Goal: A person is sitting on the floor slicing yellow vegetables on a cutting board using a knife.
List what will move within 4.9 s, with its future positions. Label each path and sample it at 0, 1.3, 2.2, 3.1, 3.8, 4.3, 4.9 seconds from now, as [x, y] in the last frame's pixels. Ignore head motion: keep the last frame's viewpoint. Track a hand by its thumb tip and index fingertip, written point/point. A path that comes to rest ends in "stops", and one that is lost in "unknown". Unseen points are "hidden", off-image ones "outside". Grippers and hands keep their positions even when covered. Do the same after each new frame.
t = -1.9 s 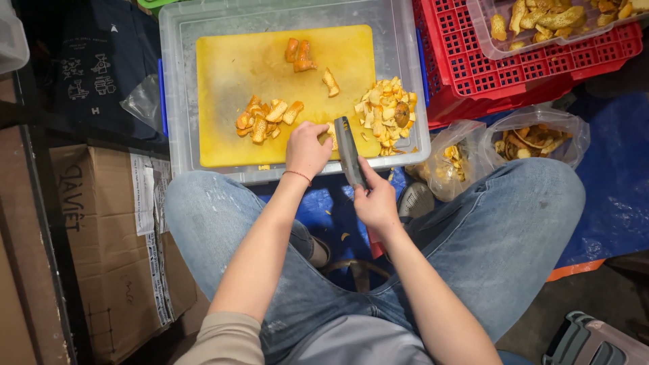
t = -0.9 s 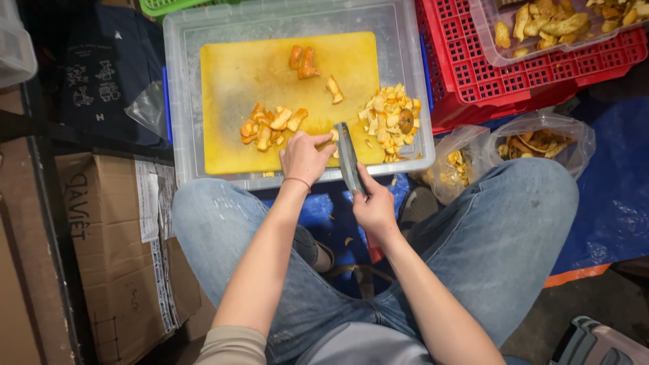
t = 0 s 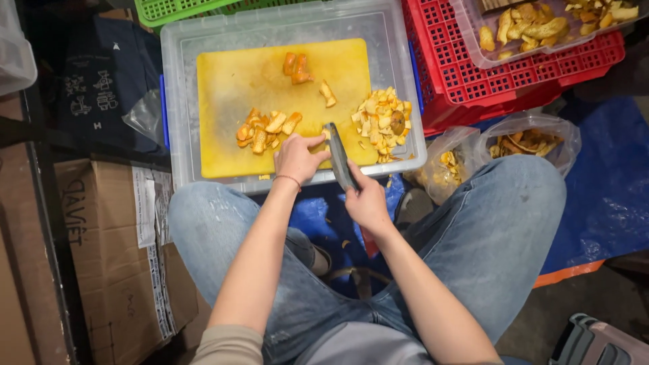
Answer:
knife with red handle: [343, 168] [345, 176] [347, 187] [347, 183] [416, 180] [368, 176] [374, 152]
small yellow vegetable piece: [326, 139] [327, 147] [328, 148] [323, 143] [323, 139] [322, 137] [255, 116]
left hand: [330, 154]/[325, 137] [329, 152]/[325, 147] [328, 153]/[326, 149] [324, 150]/[323, 147] [361, 118]/[366, 108] [330, 144]/[327, 136] [255, 120]/[256, 113]
right hand: [348, 192]/[347, 161] [352, 196]/[348, 167] [360, 209]/[353, 178] [361, 207]/[353, 175] [414, 199]/[428, 167] [380, 202]/[375, 170] [382, 175]/[378, 146]

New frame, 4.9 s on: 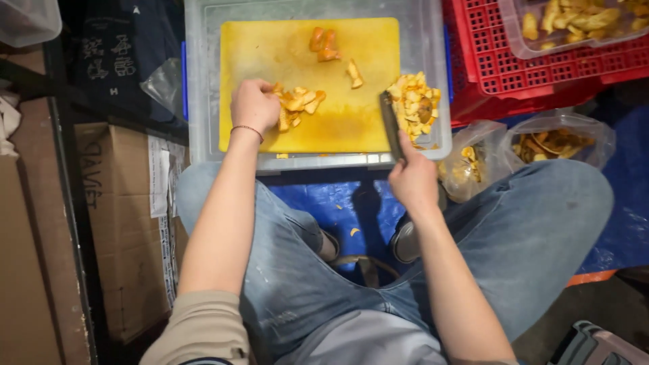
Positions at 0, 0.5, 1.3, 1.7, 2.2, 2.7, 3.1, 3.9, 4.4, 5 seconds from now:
knife with red handle: [394, 138] [400, 139] [381, 138] [380, 138] [377, 139] [378, 136] [379, 137] [374, 140] [371, 136] [369, 139]
pale yellow vegetable piece: [354, 73] [351, 68] [362, 102] [357, 106] [360, 107] [360, 106] [361, 108] [362, 112] stops
left hand: [271, 97]/[273, 90] [343, 75]/[341, 68] [356, 109]/[356, 96] [354, 120]/[352, 103] [353, 118]/[356, 106] [354, 120]/[356, 107] [355, 122]/[357, 109] [355, 122]/[358, 110] [355, 124]/[357, 112] [355, 121]/[357, 121]
right hand: [401, 163]/[399, 133] [407, 168]/[407, 136] [386, 165]/[389, 133] [388, 164]/[388, 132] [385, 166]/[387, 135] [385, 161]/[387, 130] [382, 162]/[385, 134] [375, 161]/[379, 133] stops

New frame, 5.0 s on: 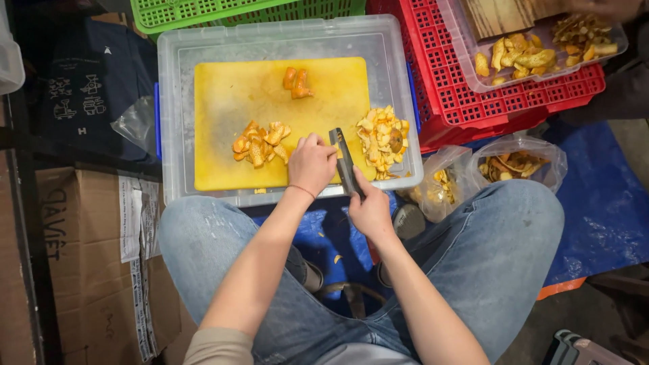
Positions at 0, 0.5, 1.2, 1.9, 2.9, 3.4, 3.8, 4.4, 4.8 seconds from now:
knife with red handle: [347, 173] [353, 182] [403, 184] [380, 183] [366, 164] [357, 165] [353, 166] [353, 188] [350, 188]
orange-skinned vegetable chunk: [302, 93] [302, 93] [302, 93] [302, 93] [302, 93] [300, 89] [305, 95] [328, 150] [326, 154]
left hand: [333, 155]/[335, 155] [334, 150]/[331, 146] [377, 127]/[379, 123] [346, 162]/[348, 140] [295, 146]/[311, 121] [292, 94]/[296, 86] [306, 102]/[304, 100] [329, 160]/[326, 146] [331, 165]/[329, 149]
right hand: [353, 197]/[354, 168] [362, 207]/[362, 177] [407, 214]/[414, 183] [385, 206]/[389, 178] [367, 186]/[378, 158] [359, 186]/[367, 159] [356, 189]/[360, 162] [366, 208]/[364, 182] [359, 213]/[358, 183]

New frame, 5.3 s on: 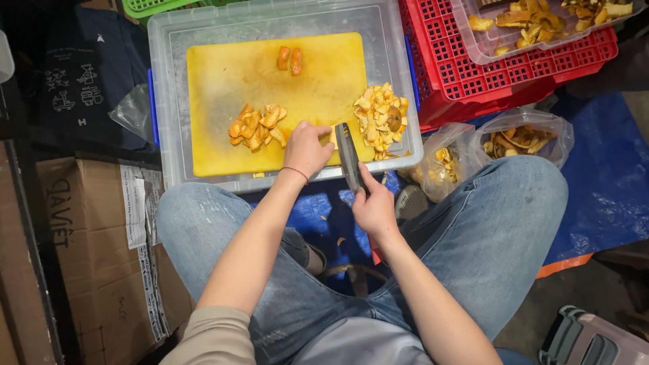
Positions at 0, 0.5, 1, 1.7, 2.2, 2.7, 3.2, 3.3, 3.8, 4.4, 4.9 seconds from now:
knife with red handle: [351, 168] [350, 162] [346, 158] [345, 160] [343, 162] [343, 162] [342, 161] [343, 162] [339, 156] [333, 152] [339, 164]
orange-skinned vegetable chunk: [329, 138] [331, 135] [332, 137] [332, 141] [331, 140] [328, 137] [327, 140] [327, 142] [324, 146] [321, 153] [320, 146]
left hand: [332, 147]/[330, 132] [329, 142]/[331, 134] [330, 141]/[332, 132] [328, 148]/[329, 143] [327, 149]/[330, 144] [334, 145]/[325, 127] [328, 143]/[327, 139] [328, 144]/[327, 141] [327, 150]/[323, 151] [327, 154]/[325, 150] [324, 152]/[319, 141]
right hand: [361, 192]/[360, 163] [358, 187]/[358, 159] [352, 181]/[353, 155] [351, 182]/[351, 154] [353, 184]/[351, 156] [350, 183]/[350, 154] [351, 185]/[350, 156] [351, 185]/[350, 157] [351, 189]/[346, 156] [345, 192]/[339, 154] [361, 200]/[347, 165]

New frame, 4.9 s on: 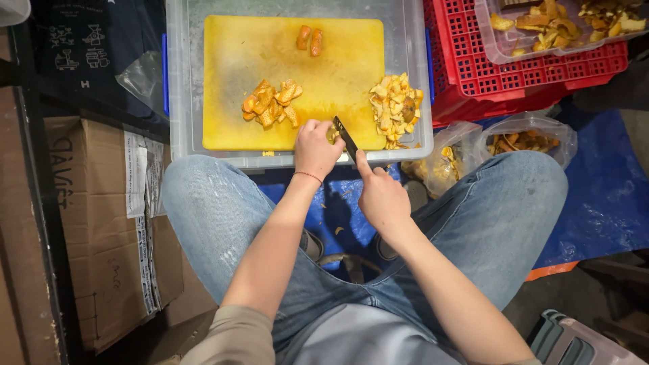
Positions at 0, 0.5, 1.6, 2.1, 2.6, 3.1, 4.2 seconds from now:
knife with red handle: [354, 151] [355, 155] [425, 173] [414, 170] [390, 168] [366, 147] [399, 135]
orange-skinned vegetable chunk: [333, 134] [333, 135] hidden [343, 125] [268, 91] hidden hidden
left hand: [337, 139]/[333, 128] [336, 138]/[332, 129] [378, 106]/[374, 100] [336, 125]/[346, 115] [268, 98]/[265, 91] [344, 63]/[350, 62] [400, 60]/[386, 91]
right hand: [374, 188]/[362, 153] [376, 190]/[363, 155] [424, 192]/[435, 166] [416, 190]/[424, 164] [394, 190]/[399, 163] [374, 174]/[372, 146] [403, 166]/[410, 135]

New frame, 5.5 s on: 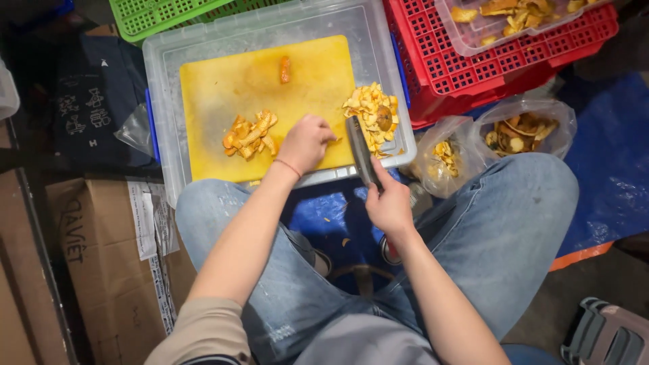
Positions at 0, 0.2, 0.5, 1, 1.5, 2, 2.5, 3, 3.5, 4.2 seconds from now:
knife with red handle: [363, 162] [360, 169] [357, 172] [354, 171] [349, 169] [347, 166] [348, 165] [345, 163] [343, 161] [343, 169]
left hand: [325, 137]/[332, 141] [318, 145]/[326, 140] [326, 150]/[328, 138] [328, 154]/[330, 154] [329, 156]/[332, 154] [328, 152]/[326, 135] stops
right hand: [373, 190]/[372, 158] [370, 194]/[370, 163] [367, 197]/[368, 165] [362, 196]/[364, 166] [355, 192]/[358, 163] [358, 189]/[358, 161] [357, 188]/[356, 160] [353, 187]/[353, 159] [350, 184]/[350, 157] [351, 192]/[349, 165]

